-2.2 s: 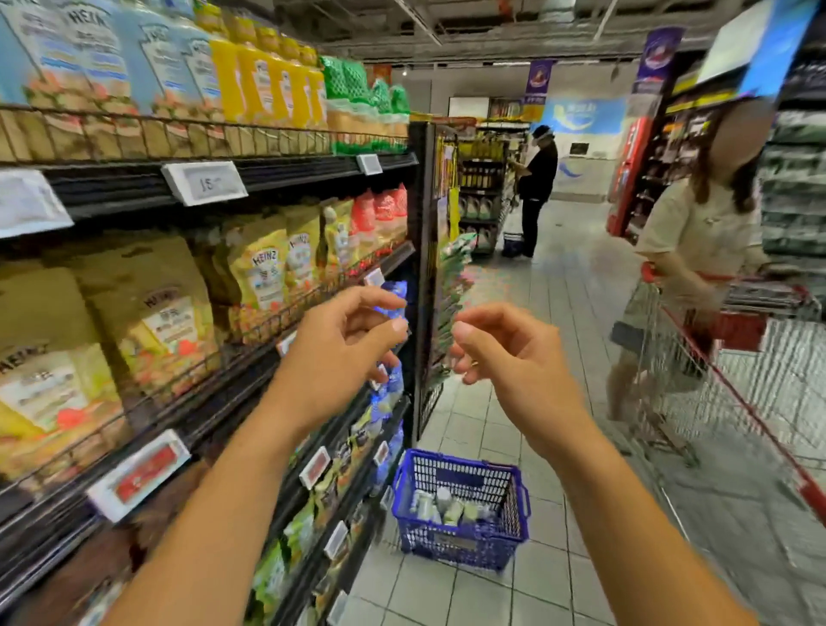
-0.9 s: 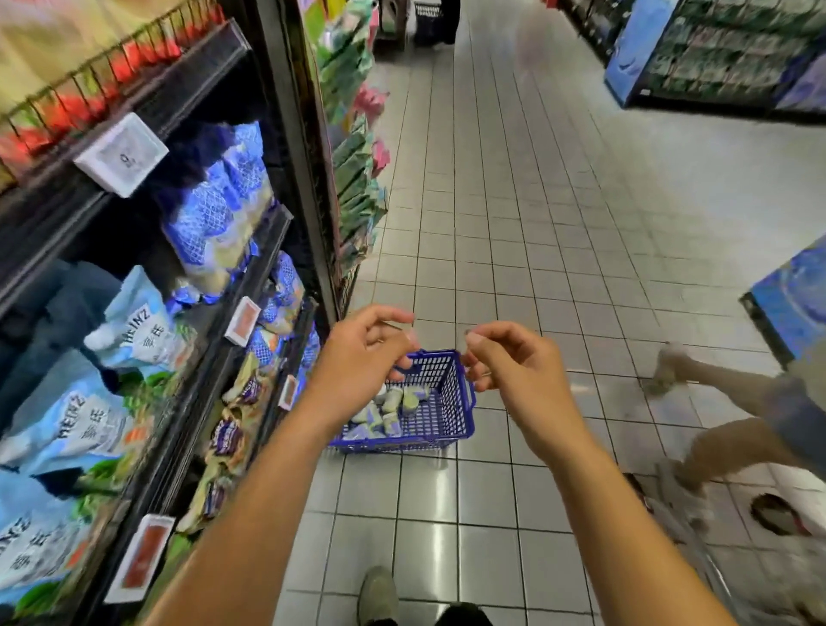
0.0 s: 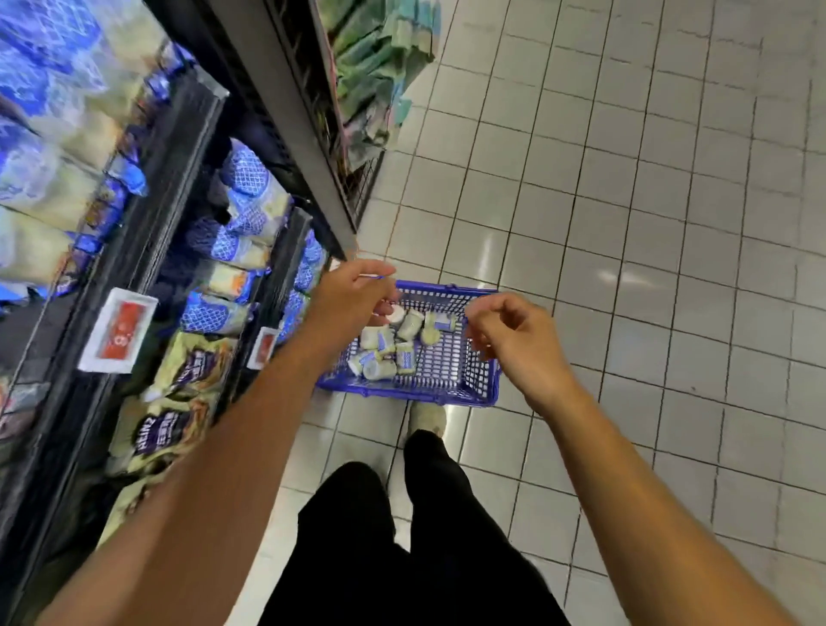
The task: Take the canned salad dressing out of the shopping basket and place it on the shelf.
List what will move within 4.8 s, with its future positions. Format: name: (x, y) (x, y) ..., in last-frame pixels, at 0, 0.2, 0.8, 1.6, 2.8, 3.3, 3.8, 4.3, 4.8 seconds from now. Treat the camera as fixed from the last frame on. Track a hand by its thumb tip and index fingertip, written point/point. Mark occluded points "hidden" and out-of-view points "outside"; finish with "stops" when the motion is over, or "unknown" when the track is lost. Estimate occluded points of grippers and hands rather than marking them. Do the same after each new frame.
white-lidded salad dressing jar: (405, 356) (405, 356) (405, 356) (405, 349) (405, 337) (405, 305) (385, 225) (254, 193) hidden
white-lidded salad dressing jar: (430, 336) (430, 336) (430, 336) (420, 334) (426, 329) (436, 302) (449, 221) (378, 142) hidden
left hand: (390, 281)/(392, 272) (383, 293)/(388, 288) (392, 349)/(394, 350) (409, 357)/(394, 347) (410, 340)/(411, 339) (413, 307)/(414, 307) (400, 239)/(401, 230) (298, 206)/(296, 180) outside
right hand: (476, 314)/(466, 315) (459, 320)/(454, 325) (437, 350)/(437, 355) (415, 345)/(422, 331) (437, 340)/(431, 344) (435, 324)/(428, 316) (448, 246)/(436, 242) (397, 177)/(358, 170) (42, 585)/outside

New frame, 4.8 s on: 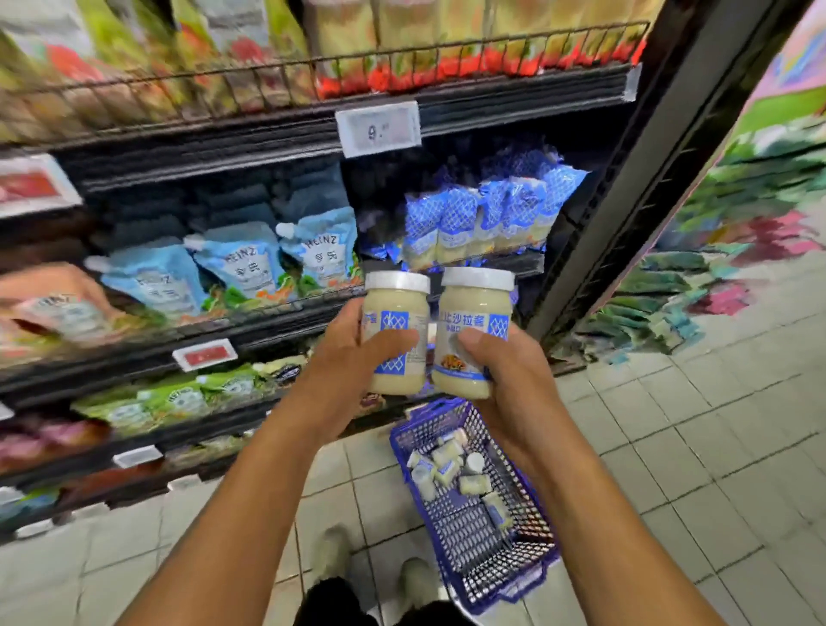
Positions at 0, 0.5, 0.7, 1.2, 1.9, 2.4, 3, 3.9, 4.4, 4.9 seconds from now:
white-lidded salad dressing jar: (395, 333) outside outside hidden hidden hidden hidden hidden hidden hidden
white-lidded salad dressing jar: (471, 333) (70, 430) outside hidden hidden hidden hidden hidden hidden hidden
left hand: (415, 340)/(409, 308) outside outside unknown
right hand: (453, 338)/(436, 314) outside outside unknown

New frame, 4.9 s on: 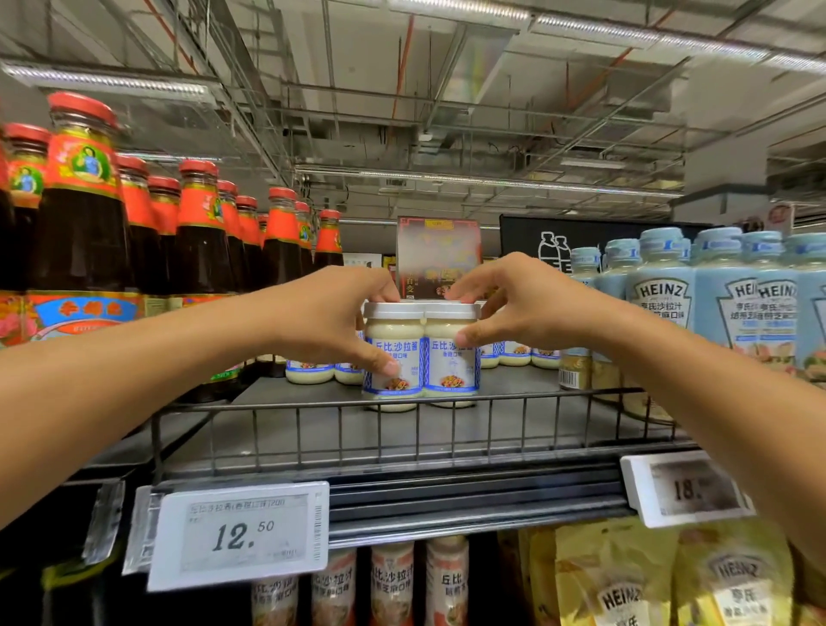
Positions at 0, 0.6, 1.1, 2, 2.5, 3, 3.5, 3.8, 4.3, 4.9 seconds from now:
white-lidded salad dressing jar: (392, 355) (405, 346) (407, 345) (403, 348) (403, 348) (403, 348) hidden hidden hidden hidden
left hand: (399, 372)/(395, 306) (416, 360)/(406, 308) (417, 358)/(408, 307) (401, 334)/(405, 294) (436, 365)/(444, 321) outside/(705, 590) outside unknown
right hand: (451, 340)/(445, 300) (455, 336)/(446, 300) (457, 337)/(451, 303) (455, 328)/(453, 296) (447, 341)/(453, 318) outside unknown

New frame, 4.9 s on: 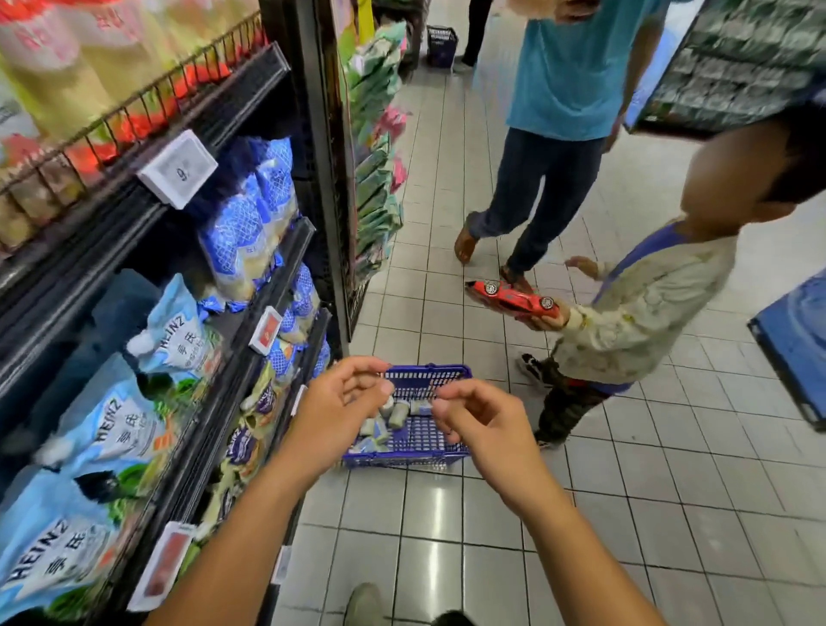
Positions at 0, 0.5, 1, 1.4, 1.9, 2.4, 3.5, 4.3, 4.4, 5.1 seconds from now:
white-lidded salad dressing jar: hidden hidden (371, 394) (371, 394) (367, 409) (371, 410) (398, 356) (368, 277) (360, 278) (267, 547)
white-lidded salad dressing jar: (399, 414) (399, 414) (399, 414) (399, 414) (397, 412) (395, 420) (423, 369) (403, 287) (391, 288) (287, 454)
left hand: (387, 385)/(390, 368) (388, 353)/(388, 342) (378, 386)/(378, 380) (368, 422)/(365, 416) (375, 423)/(358, 418) (376, 419)/(365, 419) (401, 376)/(398, 377) (378, 296)/(365, 296) (363, 302)/(358, 296) (271, 518)/(245, 524)
right hand: (436, 404)/(437, 401) (425, 362)/(426, 357) (421, 389)/(419, 388) (406, 424)/(407, 421) (392, 412)/(403, 420) (390, 417)/(394, 427) (421, 371)/(419, 367) (406, 290)/(392, 289) (397, 292)/(381, 292) (308, 476)/(263, 457)

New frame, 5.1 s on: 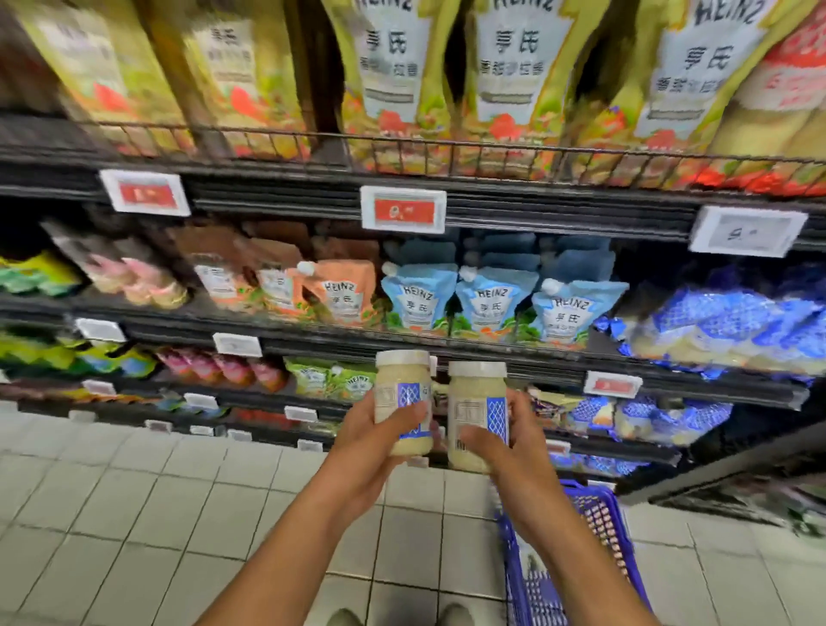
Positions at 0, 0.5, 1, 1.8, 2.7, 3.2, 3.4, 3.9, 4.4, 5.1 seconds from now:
white-lidded salad dressing jar: (404, 403) (192, 402) outside hidden outside outside outside outside outside outside
white-lidded salad dressing jar: (478, 416) (277, 376) (79, 288) outside outside outside outside outside outside outside
left hand: (427, 411)/(425, 398) (208, 407)/(224, 379) outside unknown
right hand: (460, 435)/(474, 398) (253, 393)/(273, 347) (38, 312)/(58, 260) unknown

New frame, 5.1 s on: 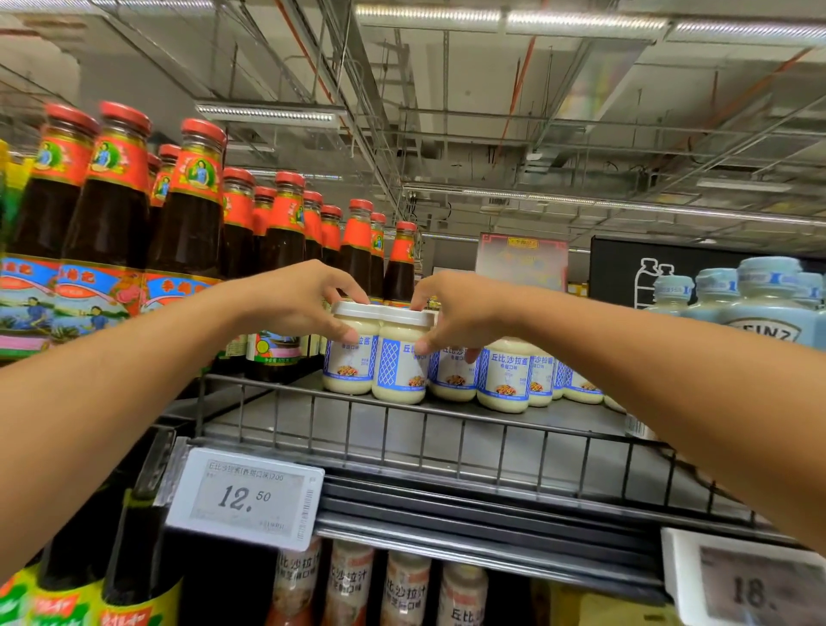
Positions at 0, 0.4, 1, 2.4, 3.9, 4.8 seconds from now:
left hand: (361, 338)/(372, 305) (350, 338)/(371, 309) (373, 283)/(373, 250) outside unknown
right hand: (413, 350)/(414, 312) (406, 347)/(426, 315) (410, 328)/(424, 300) outside unknown

